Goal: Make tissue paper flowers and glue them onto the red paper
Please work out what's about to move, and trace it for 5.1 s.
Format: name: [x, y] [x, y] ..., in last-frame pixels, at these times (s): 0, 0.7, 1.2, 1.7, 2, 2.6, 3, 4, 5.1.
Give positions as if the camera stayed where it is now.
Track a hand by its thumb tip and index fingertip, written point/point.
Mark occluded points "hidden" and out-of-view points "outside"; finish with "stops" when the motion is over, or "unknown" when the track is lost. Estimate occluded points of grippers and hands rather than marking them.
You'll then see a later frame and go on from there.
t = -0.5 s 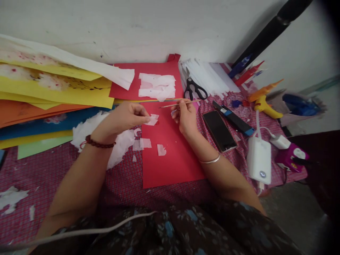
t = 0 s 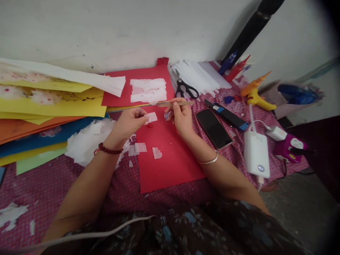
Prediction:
thin wooden paintbrush: [175, 103] [157, 104] [166, 102] [171, 108] [168, 110] stops
left hand: [150, 119]/[147, 120] [150, 119]/[154, 114] [148, 115]/[146, 122] [151, 122]/[149, 128] [151, 122]/[150, 127] [145, 120]/[145, 123] [145, 121]/[143, 125] [146, 122]/[147, 125] [145, 121]/[146, 124]
right hand: [173, 100]/[171, 104] [159, 113]/[163, 112] [173, 97]/[169, 103] [163, 105]/[163, 113] [161, 108]/[161, 115] [158, 104]/[158, 114] [169, 98]/[167, 108] [165, 102]/[165, 109] [164, 101]/[164, 110]

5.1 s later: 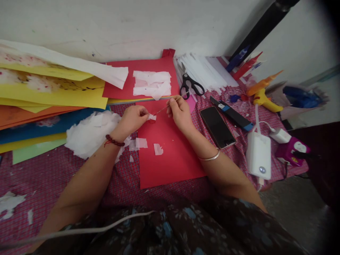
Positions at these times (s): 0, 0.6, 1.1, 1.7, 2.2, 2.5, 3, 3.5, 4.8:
thin wooden paintbrush: [170, 106] [171, 107] [167, 105] [167, 106] [171, 105] [170, 105] [172, 104] [170, 101] [176, 129]
left hand: [147, 116]/[148, 119] [147, 116]/[147, 119] [148, 116]/[148, 119] [150, 116]/[149, 117] [149, 116]/[148, 116] [146, 115]/[149, 117] [148, 100]/[152, 109] [149, 103]/[144, 106] [154, 124]/[143, 126]
right hand: [169, 95]/[168, 105] [170, 96]/[170, 106] [163, 100]/[164, 107] [163, 100]/[164, 106] [177, 93]/[174, 102] [168, 98]/[167, 105] [169, 96]/[169, 104] [171, 97]/[170, 101] [144, 127]/[157, 125]

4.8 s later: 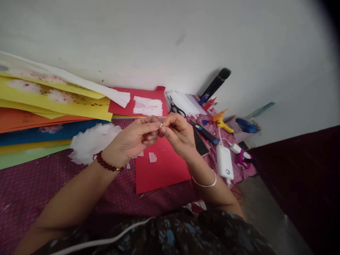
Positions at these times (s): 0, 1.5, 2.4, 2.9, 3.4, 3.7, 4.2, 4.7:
thin wooden paintbrush: [175, 130] [172, 155] [162, 135] [167, 137] [170, 135] [180, 130] [183, 139] [175, 134]
small white tissue square: [141, 154] [141, 154] [141, 154] [141, 154] [141, 154] [141, 154] [141, 154] [138, 145]
left hand: [165, 127]/[156, 129] [158, 147]/[150, 154] [155, 129]/[147, 140] [153, 131]/[148, 140] [135, 139]/[145, 148] [125, 143]/[124, 150] [141, 159]/[142, 155] [137, 144]/[135, 145]
right hand: [159, 128]/[164, 129] [153, 149]/[159, 150] [152, 135]/[155, 133] [155, 134]/[155, 136] [165, 123]/[164, 132] [177, 120]/[178, 125] [182, 139]/[181, 135] [177, 131]/[172, 133]

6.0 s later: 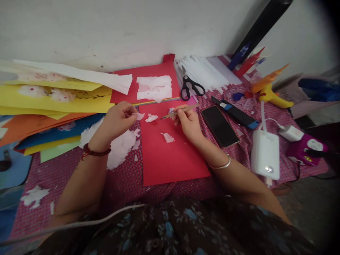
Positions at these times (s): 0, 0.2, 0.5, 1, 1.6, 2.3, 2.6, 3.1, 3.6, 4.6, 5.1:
thin wooden paintbrush: [176, 113] [172, 114] [168, 116] [171, 114] [172, 112] stops
small white tissue square: [140, 116] [141, 116] [139, 116] [155, 121] [147, 114] [145, 108] [150, 114] [150, 116] [158, 114] [157, 117] [155, 117]
left hand: [135, 117]/[136, 118] [138, 117]/[137, 117] [139, 117]/[137, 115] [154, 119]/[151, 118] [146, 112]/[141, 111] [147, 112]/[145, 112] [151, 117]/[148, 117] [150, 115]/[149, 115] [156, 116]/[154, 118] [154, 119]/[152, 123] [153, 117]/[152, 121]
right hand: [177, 107]/[174, 112] [169, 111]/[167, 114] [163, 113]/[161, 116] [164, 112]/[162, 115] [167, 110]/[165, 113] [167, 111]/[164, 113] [167, 111]/[164, 113] [167, 111]/[164, 113] [168, 110]/[164, 112] [169, 109]/[167, 112] [167, 110]/[164, 113]

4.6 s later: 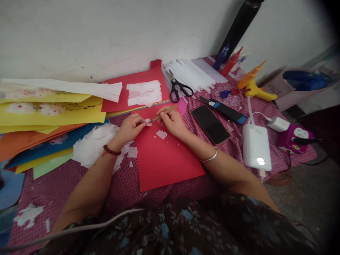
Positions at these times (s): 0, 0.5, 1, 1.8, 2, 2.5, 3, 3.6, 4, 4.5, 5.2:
thin wooden paintbrush: [163, 114] [161, 115] [162, 114] [162, 114] [160, 115] [163, 115] [158, 117] [169, 107] [185, 111] [181, 116] [160, 120]
small white tissue square: [148, 122] [147, 122] [146, 122] [145, 123] [144, 123] [145, 123] [141, 124] [141, 124] [141, 124] hidden hidden
torn white tissue piece: [162, 135] [162, 135] [162, 135] [162, 135] [162, 135] [162, 135] [162, 135] [162, 135] [163, 130] [139, 125] [135, 131]
left hand: [146, 123]/[145, 128] [145, 122]/[145, 125] [144, 122]/[144, 125] [144, 122]/[143, 126] [144, 122]/[143, 126] [144, 122]/[143, 125] [143, 117]/[140, 126] [142, 121]/[143, 122] [163, 140]/[162, 134] [141, 124]/[138, 127] [136, 131]/[137, 132]
right hand: [159, 112]/[158, 116] [158, 114]/[156, 117] [158, 111]/[157, 116] [157, 110]/[157, 115] [155, 112]/[155, 117] [158, 109]/[159, 115] [154, 114]/[154, 117] [166, 104]/[165, 109] [181, 107]/[179, 112] [177, 113]/[175, 116] [156, 118]/[157, 120]

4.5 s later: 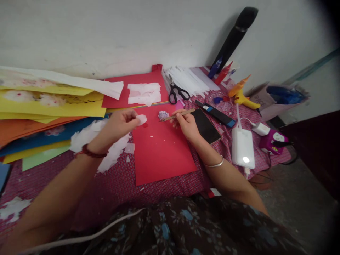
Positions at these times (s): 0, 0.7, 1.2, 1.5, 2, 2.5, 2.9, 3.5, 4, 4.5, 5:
thin wooden paintbrush: [179, 115] [160, 117] [161, 120] [160, 121] [156, 125] [153, 130] [152, 130] [155, 122] [157, 122] [163, 119] [162, 121]
torn white tissue piece: [141, 120] [135, 126] [133, 129] [139, 126] [141, 125] [140, 124] [139, 124] [142, 121] stops
left hand: [142, 120]/[138, 123] [135, 127]/[136, 129] [131, 127]/[135, 128] [138, 125]/[142, 123] [142, 123]/[143, 122] [135, 125]/[141, 122] [141, 128]/[141, 127] [137, 123]/[139, 124] [132, 147]/[139, 143] [128, 145]/[127, 146] [130, 147]/[128, 149]
right hand: [175, 112]/[174, 115] [157, 115]/[157, 118] [157, 117]/[157, 120] [156, 118]/[155, 121] [150, 125]/[146, 126] [147, 129]/[144, 130] [147, 129]/[143, 130] [150, 122]/[148, 124] [152, 122]/[149, 124] [160, 118]/[157, 120] [159, 120]/[156, 122]

